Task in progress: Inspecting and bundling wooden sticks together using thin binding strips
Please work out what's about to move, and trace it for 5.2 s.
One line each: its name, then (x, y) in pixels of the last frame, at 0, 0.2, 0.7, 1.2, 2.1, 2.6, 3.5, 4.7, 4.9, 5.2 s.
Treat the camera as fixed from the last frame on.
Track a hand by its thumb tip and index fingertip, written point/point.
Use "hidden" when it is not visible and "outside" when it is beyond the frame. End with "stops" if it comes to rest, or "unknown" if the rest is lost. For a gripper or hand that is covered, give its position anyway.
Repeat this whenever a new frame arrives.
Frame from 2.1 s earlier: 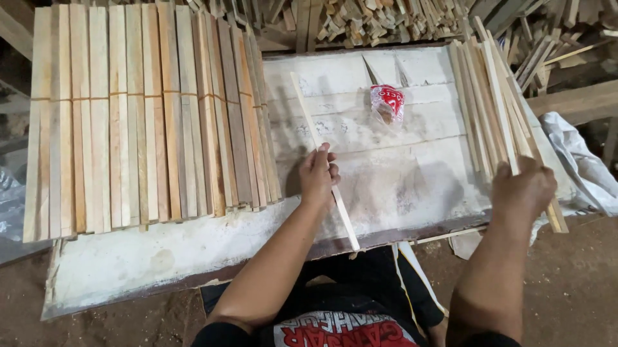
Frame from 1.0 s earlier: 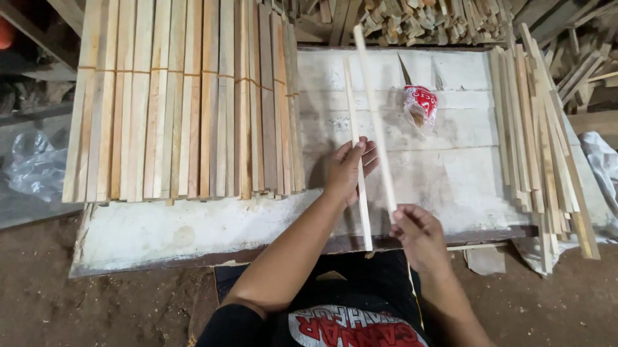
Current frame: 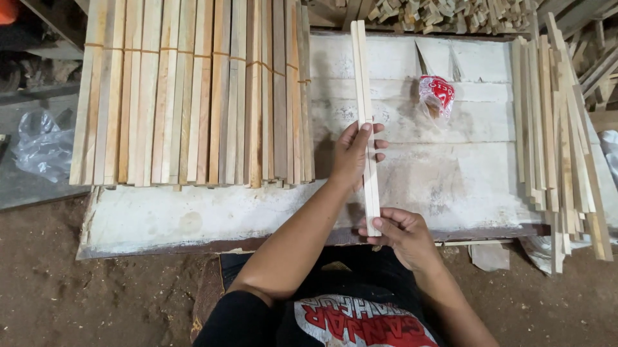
pale wooden stick: (363, 128) (362, 128) (361, 126) (353, 143) (356, 149) (361, 156) (375, 158) (374, 151) stops
pale wooden stick: (370, 128) (369, 128) (368, 125) (360, 143) (362, 150) (367, 156) (381, 158) (380, 151) stops
thin rubber band: hidden hidden hidden hidden hidden (398, 138) (402, 111) (395, 126) (385, 114) (382, 83)
left hand: (369, 123)/(372, 120) (367, 123)/(371, 121) (372, 125)/(377, 124) (358, 122)/(367, 128) (363, 126)/(370, 134) (386, 131)/(380, 139) (386, 135)/(393, 149) (381, 128)/(392, 145) (377, 128)/(390, 145) (379, 132)/(390, 148)
right hand: (372, 220)/(368, 212) (371, 220)/(367, 213) (372, 222)/(366, 216) (389, 200)/(386, 196) (435, 118)/(444, 109) (410, 144)/(412, 142) (421, 109)/(418, 90) (437, 125)/(436, 118) (406, 98)/(414, 82) (375, 45)/(387, 32)

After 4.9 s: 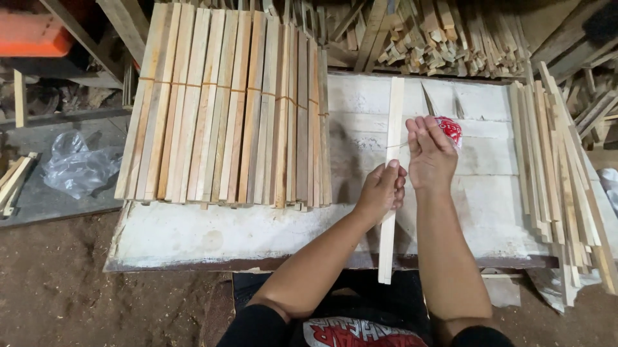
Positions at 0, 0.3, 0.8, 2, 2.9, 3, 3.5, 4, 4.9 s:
pale wooden stick: (389, 178) (390, 180) (393, 182) (429, 168) (411, 159) (408, 161) (408, 162) (401, 167) (281, 114)
pale wooden stick: (395, 178) (396, 180) (399, 182) (434, 172) (417, 161) (414, 163) (414, 164) (406, 169) (288, 114)
thin rubber band: (400, 147) (398, 119) (404, 120) (455, 140) (416, 153) (414, 155) (411, 157) (405, 159) (284, 96)
left hand: (394, 159)/(406, 175) (396, 162)/(406, 178) (401, 165)/(409, 180) (421, 190)/(417, 208) (410, 178)/(410, 193) (409, 180)/(411, 195) (408, 179)/(410, 195) (405, 182)/(407, 197) (279, 213)/(274, 217)
right hand: (420, 133)/(426, 119) (393, 87)/(403, 76) (389, 96)/(388, 102) (511, 68)/(476, 71) (416, 147)/(401, 152) (415, 150)/(398, 155) (428, 150)/(398, 150) (401, 162)/(407, 169) (277, 99)/(290, 79)

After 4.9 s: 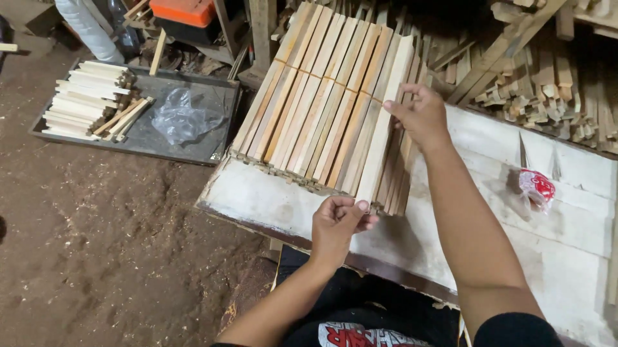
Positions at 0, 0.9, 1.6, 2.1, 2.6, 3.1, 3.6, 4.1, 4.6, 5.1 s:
reddish wooden stick: hidden hidden hidden hidden hidden outside (467, 193) (468, 197) (464, 197) (479, 186)
brown wooden stick: hidden hidden hidden hidden outside outside outside (607, 218) (486, 201) (493, 188)
left hand: (365, 203)/(356, 206) (369, 205)/(351, 212) (440, 250)/(424, 251) (511, 252)/(504, 252) (505, 249)/(502, 250) (511, 249)/(513, 245) (478, 206)/(474, 205) (477, 205)/(474, 208) (473, 207)/(473, 209) (485, 209)/(482, 204)
right hand: (387, 104)/(403, 90) (397, 86)/(405, 77) (507, 205)/(521, 199) outside outside (594, 286)/(600, 289) (534, 264)/(544, 262) (587, 278)/(592, 277) (487, 259)/(481, 254) (472, 252)/(477, 240)

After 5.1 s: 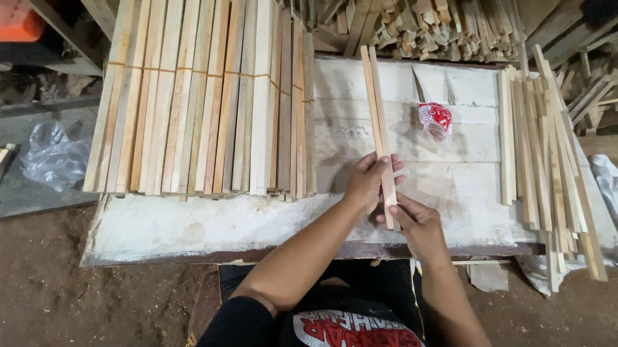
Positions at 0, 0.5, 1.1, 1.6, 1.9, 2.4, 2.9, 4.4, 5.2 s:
reddish wooden stick: (378, 138) (360, 155) (372, 150) (366, 156) (367, 161) (365, 162) (374, 167) (382, 164) (393, 174)
brown wooden stick: (385, 138) (366, 155) (380, 150) (372, 156) (374, 161) (372, 161) (381, 168) (388, 166) (398, 176)
thin rubber band: hidden hidden hidden hidden hidden hidden (395, 164) (407, 105) (416, 129)
left hand: (388, 158)/(388, 153) (365, 136)/(374, 141) (380, 141)/(390, 151) (368, 139)/(381, 154) (378, 144)/(383, 157) (376, 144)/(381, 156) (398, 167)/(392, 167) (392, 152)/(395, 169) (404, 168)/(402, 184)
right hand: (385, 205)/(389, 191) (381, 260)/(386, 208) (376, 236)/(373, 215) (417, 173)/(420, 160) (437, 131)/(438, 135) (442, 136)/(442, 137) (405, 160)/(399, 167) (446, 113)/(459, 100) (419, 84)/(419, 90)

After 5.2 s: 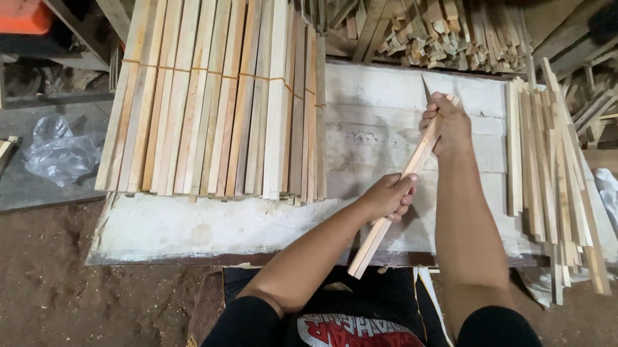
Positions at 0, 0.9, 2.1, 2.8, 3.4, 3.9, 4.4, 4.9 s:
reddish wooden stick: (404, 181) (397, 179) (445, 152) (445, 152) (403, 166) (182, 65) (141, 76) (140, 85)
brown wooden stick: (409, 184) (404, 182) (452, 157) (451, 157) (410, 169) (198, 67) (161, 76) (161, 84)
thin rubber band: (428, 138) hidden hidden (453, 148) (406, 166) (185, 62) (142, 55) (138, 60)
left hand: (416, 176)/(414, 192) (413, 171)/(410, 187) (423, 190)/(417, 205) (418, 191)/(419, 205) (372, 227)/(373, 246) (119, 236)/(124, 212) (101, 184)/(98, 171) (106, 175)/(87, 153)
right hand: (434, 93)/(433, 99) (415, 125)/(406, 132) (468, 117)/(454, 113) (454, 142)/(444, 144) (428, 120)/(426, 119) outside (133, 3)/outside (84, 20)/outside

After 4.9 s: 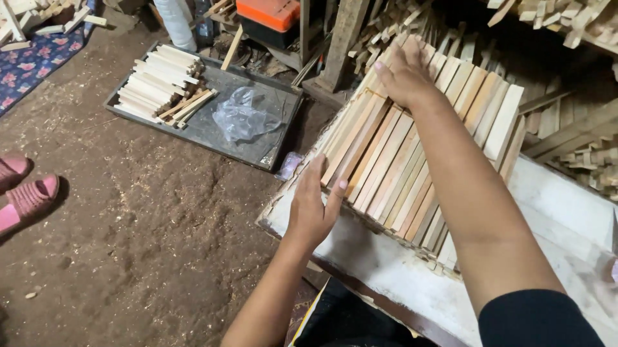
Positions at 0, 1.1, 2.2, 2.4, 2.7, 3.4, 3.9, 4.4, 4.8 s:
reddish wooden stick: (363, 112) (352, 103) stops
brown wooden stick: (375, 117) (356, 107) stops
cream wooden stick: hidden outside (584, 268) (549, 263) (545, 276) (546, 278) (544, 276) (579, 271) (555, 277)
yellowish wooden stick: outside outside outside outside outside outside (530, 269) (548, 261) (528, 266)
left hand: (342, 184)/(323, 154) outside (596, 312)/(578, 292) (555, 284)/(552, 281) (556, 284)/(545, 277) (559, 285)/(549, 286) (557, 286)/(547, 284) (574, 294)/(568, 282) (570, 278)/(569, 270)
right hand: (378, 61)/(395, 44) outside outside outside outside outside outside (534, 343)/(537, 325) outside/(525, 345)

